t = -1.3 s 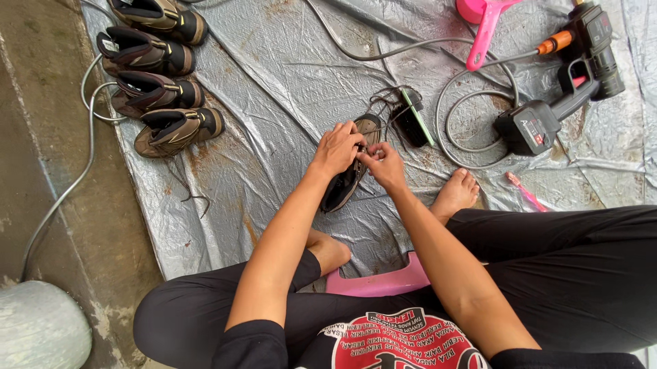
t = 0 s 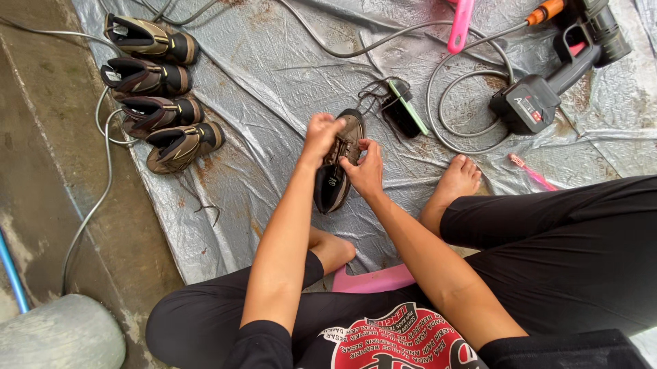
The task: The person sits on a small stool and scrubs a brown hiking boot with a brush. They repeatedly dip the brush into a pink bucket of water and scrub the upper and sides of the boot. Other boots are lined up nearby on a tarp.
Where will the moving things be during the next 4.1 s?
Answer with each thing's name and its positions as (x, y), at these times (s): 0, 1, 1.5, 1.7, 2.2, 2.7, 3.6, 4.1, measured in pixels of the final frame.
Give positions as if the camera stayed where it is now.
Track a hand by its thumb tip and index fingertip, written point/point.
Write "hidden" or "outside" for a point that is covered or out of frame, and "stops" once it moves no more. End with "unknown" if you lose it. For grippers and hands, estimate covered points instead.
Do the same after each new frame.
dark shoelace: (343, 146) (342, 147) (350, 144) (357, 133) (351, 123) (363, 128) (379, 134) (360, 134)
left hand: (345, 120)/(334, 118) (353, 163)/(334, 162) (347, 178)/(336, 168) (345, 180)/(334, 170) (343, 177)/(332, 168) (338, 176)/(327, 168) (333, 174)/(324, 168) (324, 176)/(315, 170)
right hand: (341, 160)/(360, 142) (350, 146)/(353, 147) (352, 141)/(367, 147) (368, 117)/(372, 118) (362, 81)/(353, 92) unknown

